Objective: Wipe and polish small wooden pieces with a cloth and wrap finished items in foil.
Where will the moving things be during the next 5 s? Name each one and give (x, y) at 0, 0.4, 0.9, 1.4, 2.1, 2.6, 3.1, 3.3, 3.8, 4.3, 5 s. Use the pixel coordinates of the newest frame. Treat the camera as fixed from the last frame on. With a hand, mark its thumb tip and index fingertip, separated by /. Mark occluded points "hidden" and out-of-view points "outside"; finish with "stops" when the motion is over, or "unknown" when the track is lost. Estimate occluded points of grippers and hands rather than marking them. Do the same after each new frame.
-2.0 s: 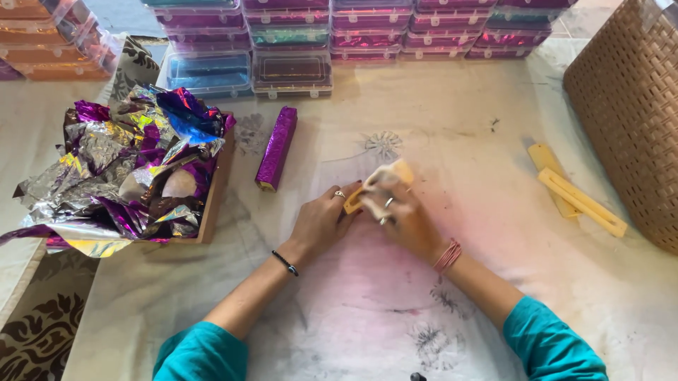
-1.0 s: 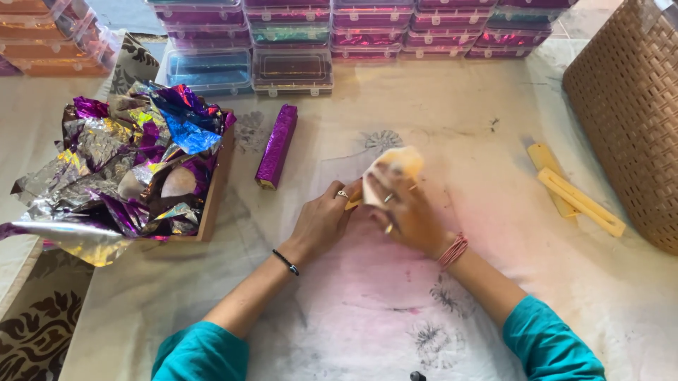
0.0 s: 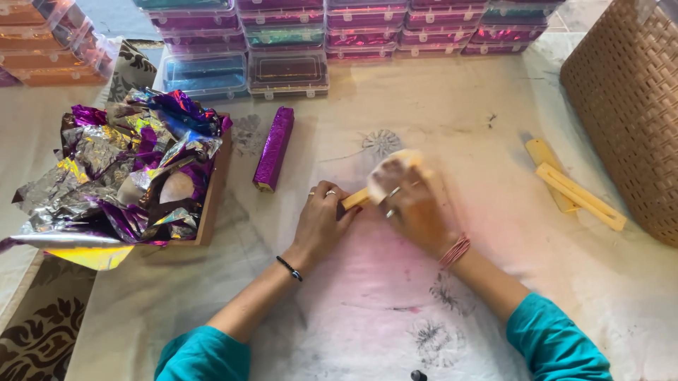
cream polishing cloth: (394, 170) (404, 166) (407, 167) (409, 170) (407, 163) (381, 185) (379, 183) (401, 166) (402, 176) (400, 165) (406, 173)
left hand: (357, 211)/(346, 198) (357, 211)/(344, 200) (356, 212)/(345, 201) (356, 212)/(344, 201) (353, 208)/(351, 190) (360, 215)/(352, 178) (353, 212)/(343, 184) (357, 211)/(347, 188) (354, 208)/(351, 186) (355, 208)/(347, 172) (354, 204)/(346, 188)
right hand: (382, 201)/(373, 177) (394, 194)/(382, 172) (389, 194)/(380, 175) (389, 199)/(381, 181) (396, 191)/(383, 173) (376, 215)/(370, 205) (375, 216)/(362, 195) (386, 197)/(373, 176) (409, 193)/(395, 168) (389, 193)/(378, 172) (393, 181)/(392, 162)

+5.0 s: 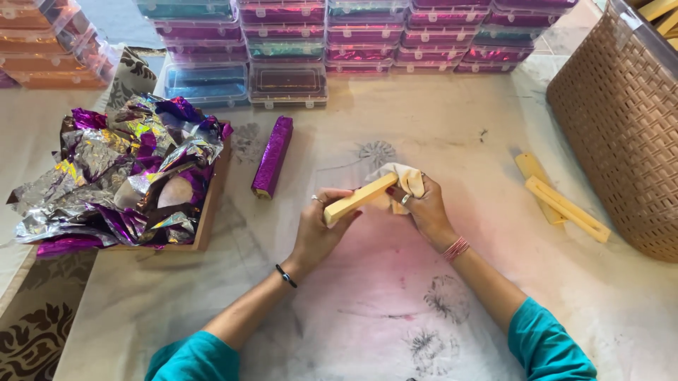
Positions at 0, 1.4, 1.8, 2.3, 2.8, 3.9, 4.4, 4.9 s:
cream polishing cloth: (405, 181) (380, 190) (394, 189) (383, 176) (363, 197) (377, 187) (380, 188) (401, 183)
slotted yellow wooden piece: (362, 198) (380, 216) (368, 197) (360, 206) (357, 205) (362, 203) (364, 203) (363, 197)
left hand: (355, 210)/(348, 194) (359, 228)/(357, 210) (357, 221)/(349, 197) (361, 226)/(354, 195) (357, 228)/(340, 182) (354, 225)/(355, 191) (358, 224)/(356, 191) (357, 219)/(353, 192)
right hand: (392, 188)/(392, 170) (413, 180)/(396, 183) (398, 188)/(397, 173) (383, 203)/(373, 185) (373, 227)/(357, 215) (383, 219)/(369, 203) (385, 218)/(372, 205) (400, 194)/(400, 178)

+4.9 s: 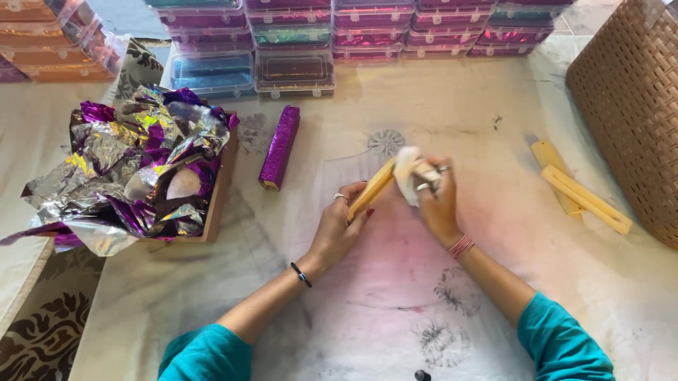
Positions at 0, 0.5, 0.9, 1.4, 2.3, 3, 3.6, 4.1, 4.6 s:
cream polishing cloth: (412, 174) (399, 165) (381, 177) (387, 167) (429, 175) (402, 181) (400, 185) (380, 224) (431, 192)
slotted yellow wooden piece: (373, 188) (374, 193) (374, 191) (372, 189) (403, 190) (394, 210) (392, 203) (363, 173) (395, 203)
left hand: (367, 210)/(363, 183) (365, 212)/(349, 170) (363, 213)/(345, 165) (359, 208)/(345, 165) (377, 209)/(371, 212) (394, 239)/(382, 188) (393, 235)/(377, 179) (390, 231)/(339, 166) (378, 221)/(373, 195)
right hand: (411, 185)/(411, 169) (394, 200)/(379, 174) (386, 211)/(363, 184) (385, 203)/(366, 177) (444, 161)/(422, 158) (428, 170)/(409, 170) (424, 170)/(399, 169) (377, 211)/(368, 210) (425, 170)/(419, 185)

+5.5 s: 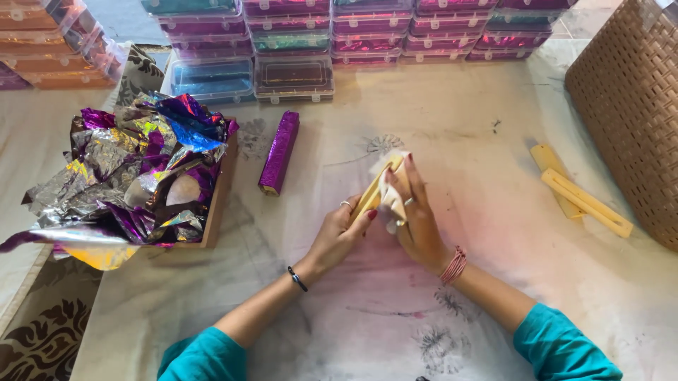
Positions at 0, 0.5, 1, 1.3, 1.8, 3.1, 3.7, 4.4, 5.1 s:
cream polishing cloth: (392, 185) (395, 174) (410, 160) (395, 179) (388, 182) (390, 176) (401, 168) stops
slotted yellow wooden piece: (376, 190) (369, 193) (385, 199) (377, 204) (374, 206) (374, 204) (381, 201) (383, 196) (384, 192)
left hand: (372, 210)/(372, 206) (351, 194)/(363, 223) (380, 218)/(385, 204) (379, 222)/(374, 200) (372, 225)/(363, 187) (374, 227)/(364, 186) (376, 221)/(365, 191) (365, 214)/(354, 186) (362, 205)/(354, 198)
right hand: (398, 207)/(392, 171) (379, 225)/(370, 188) (405, 193)/(396, 175) (395, 200)/(391, 182) (386, 218)/(379, 208) (390, 214)/(381, 207) (401, 195)/(392, 175) (403, 201)/(396, 183) (411, 197)/(404, 181)

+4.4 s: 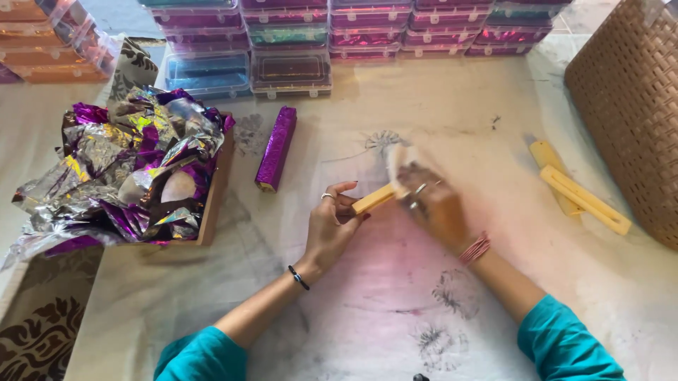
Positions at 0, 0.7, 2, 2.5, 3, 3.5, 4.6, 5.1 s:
cream polishing cloth: (405, 166) (403, 166) (408, 163) (421, 157) (413, 162) (415, 158) (404, 170) (412, 168)
left hand: (365, 213)/(354, 185) (362, 204)/(354, 197) (364, 206)/(349, 184) (365, 206)/(361, 184) (367, 205)/(364, 191) (371, 211)/(373, 197) (370, 214)/(366, 189) (366, 211)/(363, 186)
right hand: (404, 199)/(396, 181) (411, 195)/(404, 180) (412, 193)/(400, 172) (413, 188)/(407, 169) (409, 193)/(399, 174) (408, 191)/(398, 169) (396, 203)/(387, 184) (400, 200)/(392, 181)

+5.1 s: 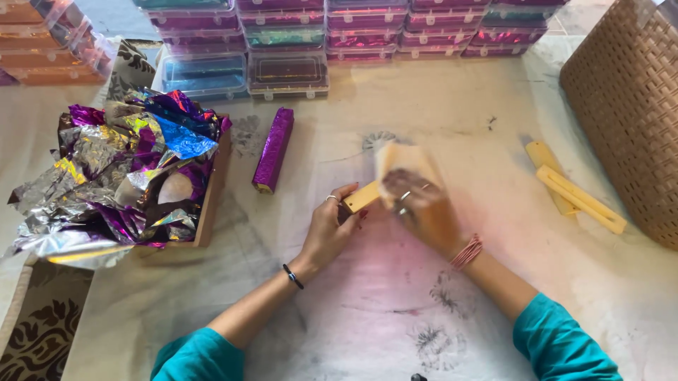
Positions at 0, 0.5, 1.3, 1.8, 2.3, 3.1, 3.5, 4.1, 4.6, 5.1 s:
cream polishing cloth: (405, 169) (399, 168) (408, 158) (416, 159) (414, 159) (415, 161) (415, 161) (414, 163) (366, 182) (367, 190)
slotted yellow wooden piece: (375, 190) (374, 192) (376, 187) (327, 159) (309, 156) stops
slotted yellow wooden piece: (581, 199) (581, 199) (581, 199) (581, 199) (581, 199) (571, 191) (450, 144) (362, 186) (360, 190) (369, 193)
left hand: (360, 212)/(357, 187) (361, 208)/(359, 190) (352, 199)/(364, 195) (296, 170)/(318, 171) (301, 176)/(282, 159) (317, 179)/(315, 163) (330, 182)/(338, 171) (357, 201)/(355, 173) (355, 207)/(359, 200) (368, 235)/(365, 204)
right hand: (394, 200)/(386, 182) (396, 200)/(387, 179) (407, 189)/(396, 167) (435, 172)/(423, 158) (429, 171)/(418, 162) (531, 189)/(553, 160) (443, 163)/(430, 145) (392, 185)/(394, 159) (378, 217)/(365, 197) (375, 223)/(367, 209)

